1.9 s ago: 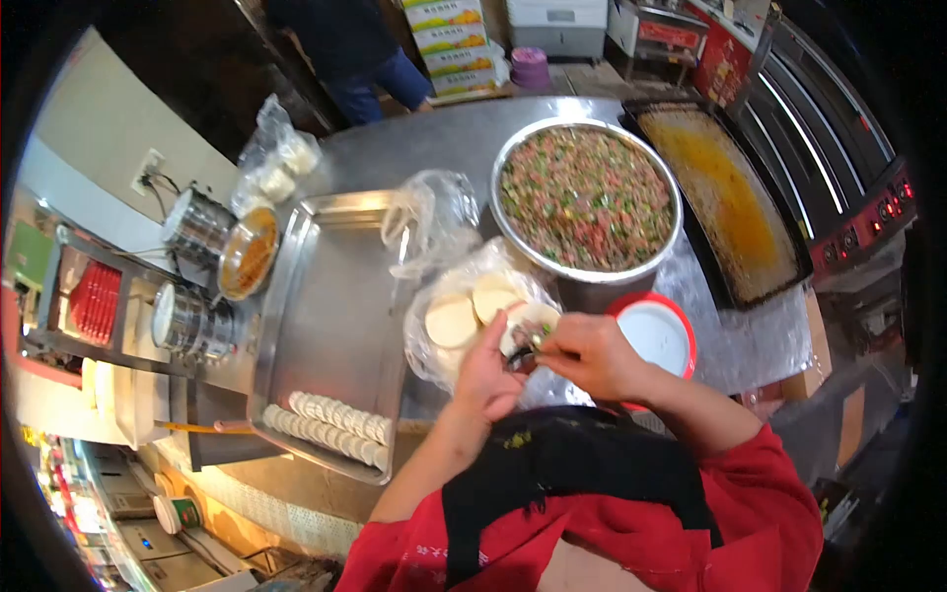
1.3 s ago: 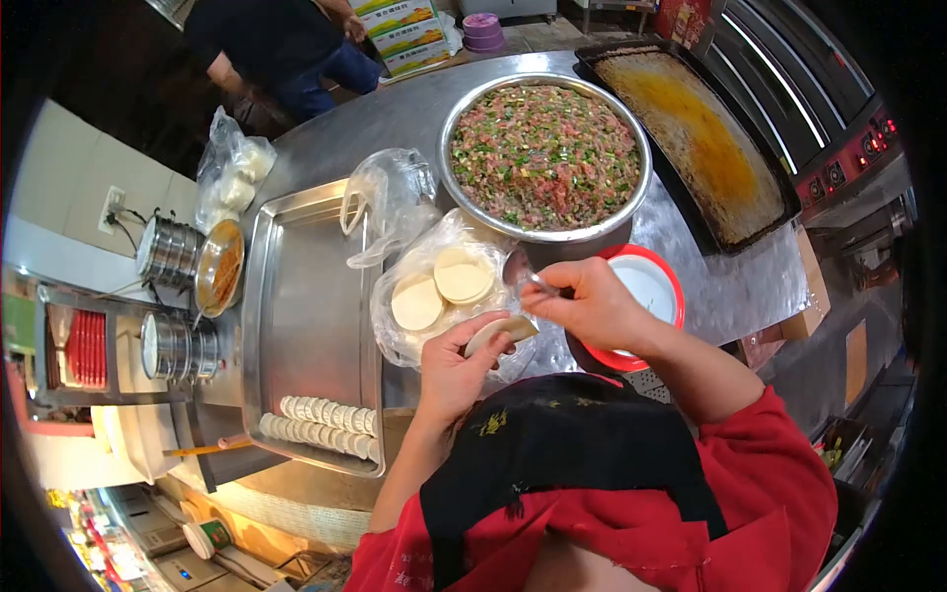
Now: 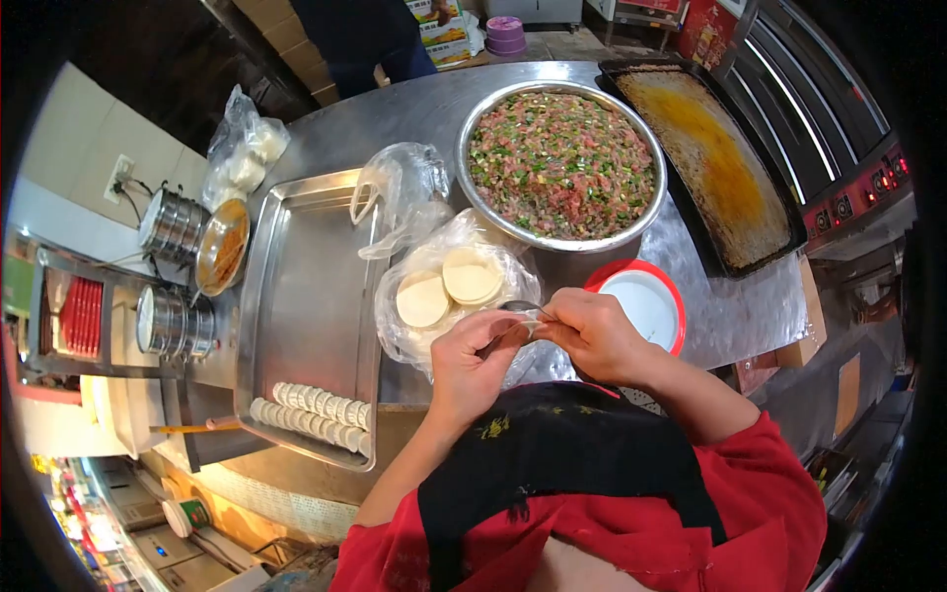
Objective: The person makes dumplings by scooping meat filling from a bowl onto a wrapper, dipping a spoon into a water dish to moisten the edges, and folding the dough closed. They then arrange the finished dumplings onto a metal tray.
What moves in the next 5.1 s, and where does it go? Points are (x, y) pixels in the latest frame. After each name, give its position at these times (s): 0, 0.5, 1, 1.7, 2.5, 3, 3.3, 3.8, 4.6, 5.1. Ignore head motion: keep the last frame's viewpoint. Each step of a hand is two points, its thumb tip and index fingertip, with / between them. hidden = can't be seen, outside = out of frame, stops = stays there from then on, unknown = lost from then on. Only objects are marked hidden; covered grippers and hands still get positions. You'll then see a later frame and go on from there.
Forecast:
metal spoon: (530, 308) (531, 305) (533, 303) (528, 311) (521, 320) (519, 320) (514, 307) (513, 319) (503, 324) (501, 341)
round dumpling wrapper with filling: (519, 326) (523, 332) (526, 332) (534, 334) (537, 339) (542, 344) (542, 345) (538, 353) (521, 365) (524, 376)
left hand: (520, 335)/(523, 319) (523, 342)/(526, 326) (526, 343)/(527, 327) (522, 340)/(524, 324) (524, 346)/(523, 331) (520, 344)/(521, 331) (520, 341)/(521, 326) (515, 347)/(521, 329) (498, 356)/(500, 340) (513, 370)/(505, 324)
right hand: (540, 336)/(544, 321) (541, 340)/(552, 324) (543, 339)/(550, 320) (543, 337)/(550, 324) (541, 344)/(547, 332) (540, 342)/(548, 330) (536, 337)/(543, 326) (531, 340)/(536, 329) (518, 347)/(524, 336) (519, 358)/(522, 345)

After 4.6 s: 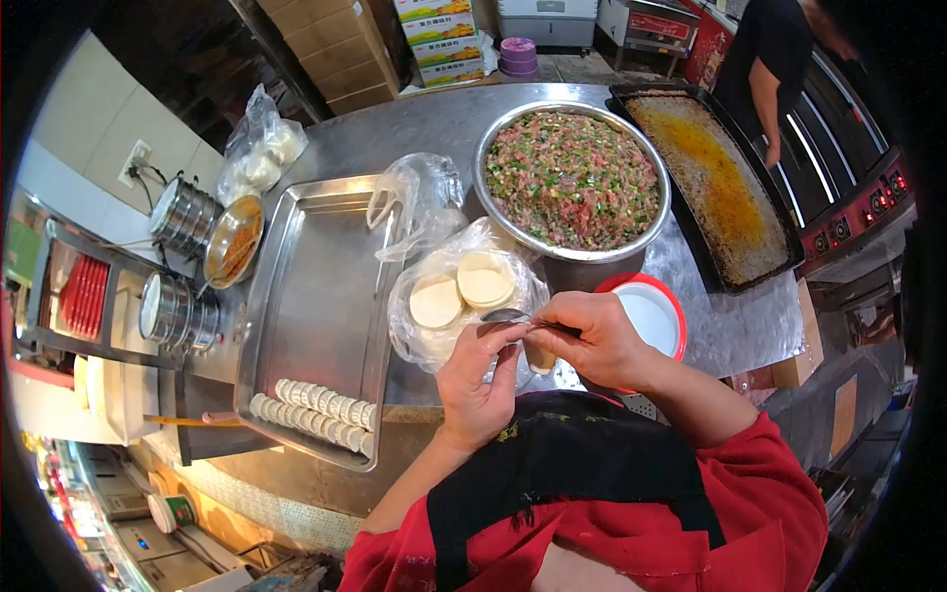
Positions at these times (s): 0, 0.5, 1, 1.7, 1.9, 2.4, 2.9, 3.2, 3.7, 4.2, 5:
metal spoon: (521, 317) (519, 333) (507, 293) (457, 359) (458, 321) (449, 323) (433, 293) (413, 317) (421, 306) (443, 298) (608, 219)
round dumpling wrapper with filling: (539, 352) (540, 365) (519, 359) (450, 358) (352, 365) (279, 383) stops
round dumpling wrapper: (435, 300) (435, 300) (435, 300) (435, 300) (435, 300) (435, 300) (435, 300) (435, 300) (430, 298) (447, 297) (546, 300)
left hand: (514, 347)/(518, 330) (527, 364)/(520, 321) (529, 368)/(529, 324) (456, 368)/(454, 343) (358, 373)/(348, 356) (276, 386)/(272, 373) (274, 387)/(274, 376) (281, 365)/(272, 352) (350, 348)/(347, 328) (415, 276)/(458, 268) (540, 275)/(559, 283)
right hand: (534, 338)/(540, 328) (535, 349)/(538, 337) (525, 333)/(528, 316) (466, 366)/(459, 341) (468, 353)/(472, 332) (457, 347)/(463, 339) (449, 309)/(451, 302) (438, 324)/(437, 315) (440, 312)/(447, 311) (467, 309)/(472, 305) (630, 246)/(627, 233)

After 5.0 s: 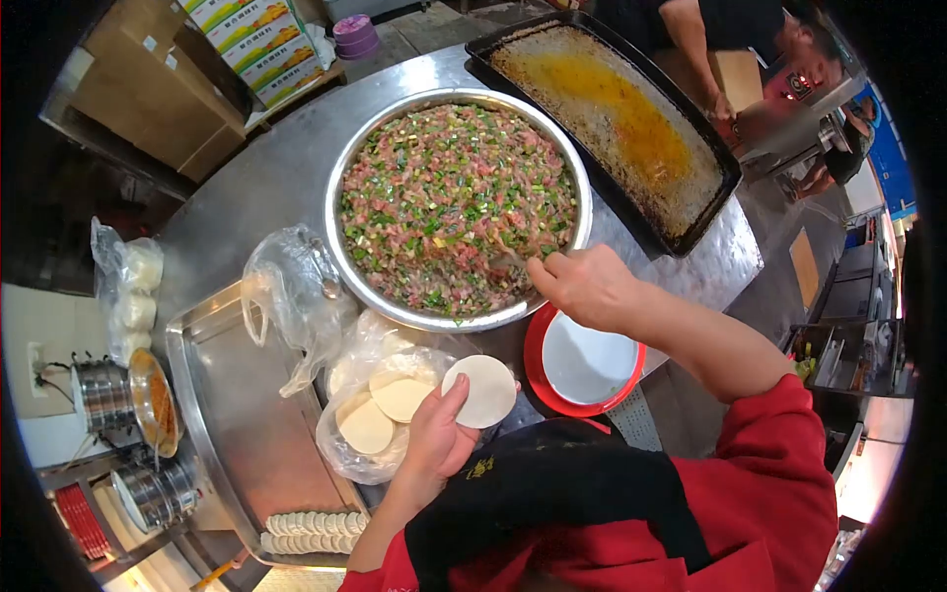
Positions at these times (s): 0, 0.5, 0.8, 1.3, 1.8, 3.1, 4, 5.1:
metal spoon: (521, 262) (536, 268) (509, 292) (458, 278) (478, 358) (577, 419) (627, 377) (525, 471)
round dumpling wrapper: (479, 391) (485, 378) (481, 383) (419, 365) (450, 340) (512, 397) (550, 390) (521, 454)
left hand: (462, 374)/(487, 363) (464, 364)/(489, 355) (455, 369)/(485, 359) (376, 353)/(417, 334) (393, 341)/(445, 311) (473, 394)/(512, 376) (523, 383)/(559, 366) (445, 439)/(525, 425)
right hand: (559, 288)/(551, 273) (568, 290)/(568, 287) (540, 296)/(539, 298) (477, 281)/(478, 289) (535, 393)/(509, 377) (619, 421)/(608, 410) (643, 397)/(642, 392) (579, 465)/(566, 455)

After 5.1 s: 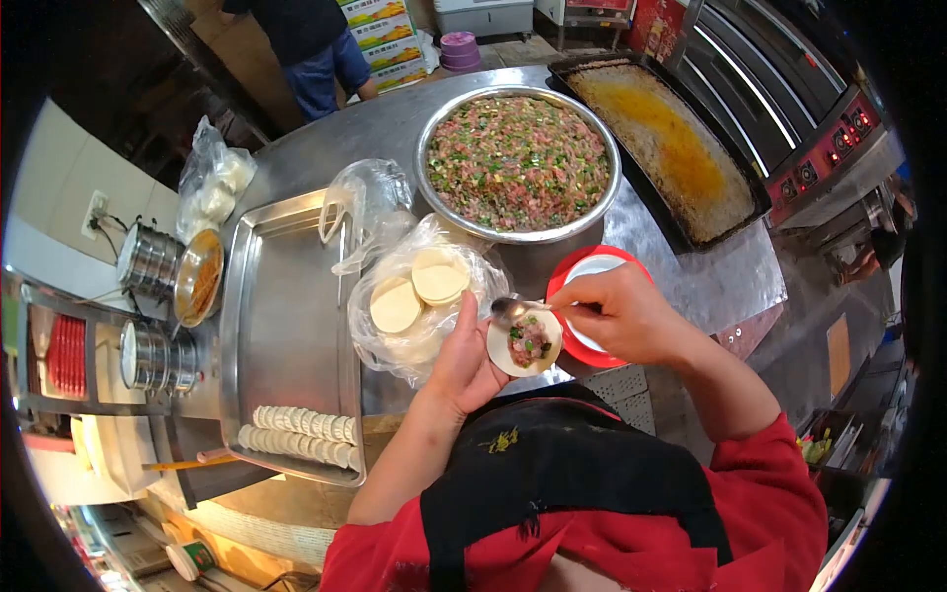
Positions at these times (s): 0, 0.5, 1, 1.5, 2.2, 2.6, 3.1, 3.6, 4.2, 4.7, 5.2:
metal spoon: (525, 306) (541, 275) (478, 329) (489, 310) (504, 253) (495, 276) (497, 272) (496, 275) (502, 277) (504, 282) (502, 287)
round dumpling wrapper: (525, 339) (512, 335) (482, 286) (473, 324) (474, 313) (481, 308) (490, 305) (496, 301) (494, 305) (499, 308) (503, 313)
left hand: (465, 291)/(534, 304) (454, 291)/(522, 303) (415, 274)/(480, 259) (441, 300)/(469, 278) (479, 330)/(475, 300) (477, 314)/(473, 297) (491, 317)/(490, 298) (494, 315)/(492, 297) (490, 314)/(489, 298) stops
right hand: (574, 311)/(563, 302) (573, 290)/(558, 282) (505, 328)/(508, 314) (503, 327)/(510, 317) (508, 312)/(506, 302) (489, 317)/(502, 301) (499, 307)/(502, 292) (503, 305)/(517, 290) (505, 310)/(516, 294) stops

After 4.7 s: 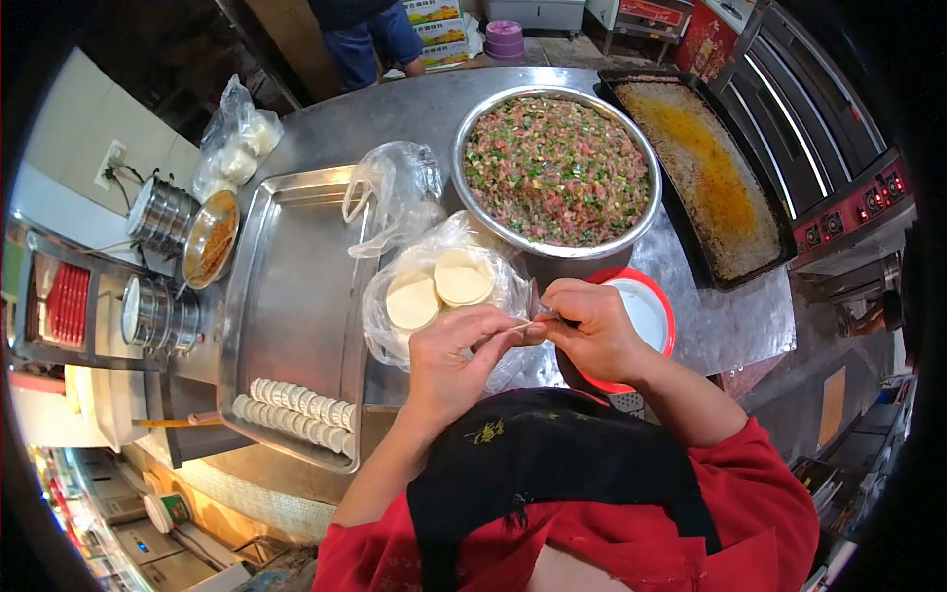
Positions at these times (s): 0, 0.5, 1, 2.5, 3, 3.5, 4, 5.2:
metal spoon: (534, 303) (532, 309) (527, 315) (500, 317) (486, 321) (488, 324) (501, 310) (402, 337)
round dumpling wrapper: (525, 330) (529, 336) (532, 339) (514, 339) (505, 347) (511, 361) (473, 342) (243, 378)
left hand: (513, 338)/(515, 321) (514, 340)/(514, 325) (511, 340)/(515, 323) (484, 341)/(481, 320) (476, 340)/(477, 314) (494, 360)/(489, 310) (490, 356)/(479, 318) (244, 377)/(236, 368)
right hand: (532, 333)/(544, 321) (533, 334)/(539, 318) (531, 334)/(535, 323) (510, 332)/(510, 323) (499, 336)/(496, 324) (501, 344)/(491, 323) (500, 332)/(508, 319) (410, 358)/(418, 353)

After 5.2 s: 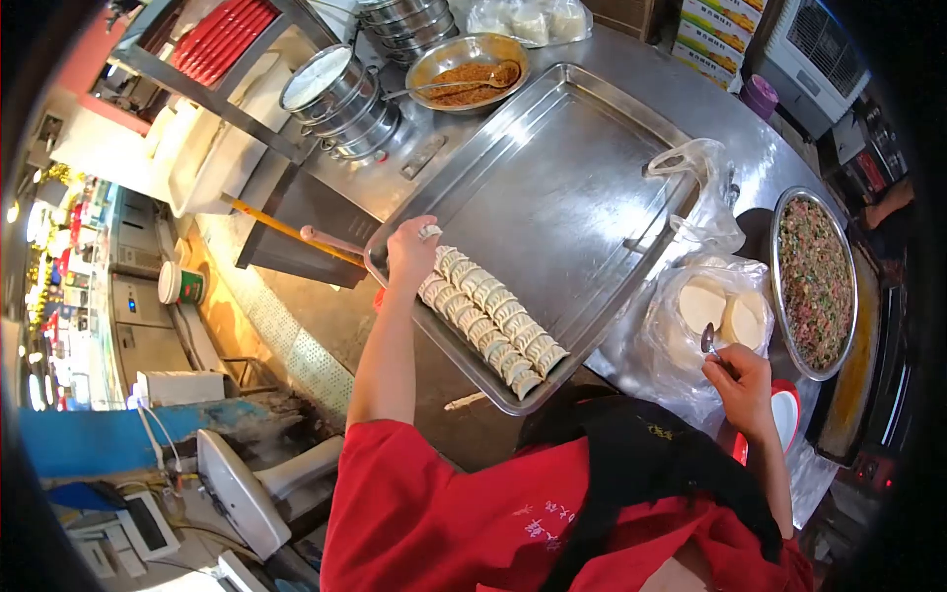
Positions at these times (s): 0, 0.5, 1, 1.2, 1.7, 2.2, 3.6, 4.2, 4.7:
metal spoon: (710, 345) (747, 316) (709, 309) (684, 316) (696, 296) (755, 349) (805, 326) (803, 342) (807, 341)
round dumpling wrapper: (429, 234) (426, 247) (440, 253) stops
round dumpling wrapper: (701, 305) (701, 305) (701, 305) (701, 305) (700, 296) (747, 332) (768, 359) (773, 350) (776, 344)
left hand: (438, 236)/(433, 220) (423, 242)/(435, 236) (442, 232)/(440, 218) (506, 237)/(505, 213) (651, 346)/(658, 322) (735, 304)/(753, 317) (776, 342)/(773, 348) (779, 331)/(779, 337) (781, 317)/(786, 326)
right hand: (707, 368)/(712, 367) (744, 334)/(745, 337) (721, 330)/(724, 322) (699, 336)/(700, 324) (709, 320)/(706, 318) (762, 375)/(759, 370) (812, 346)/(813, 342) (808, 362)/(806, 365) (815, 358)/(809, 357)

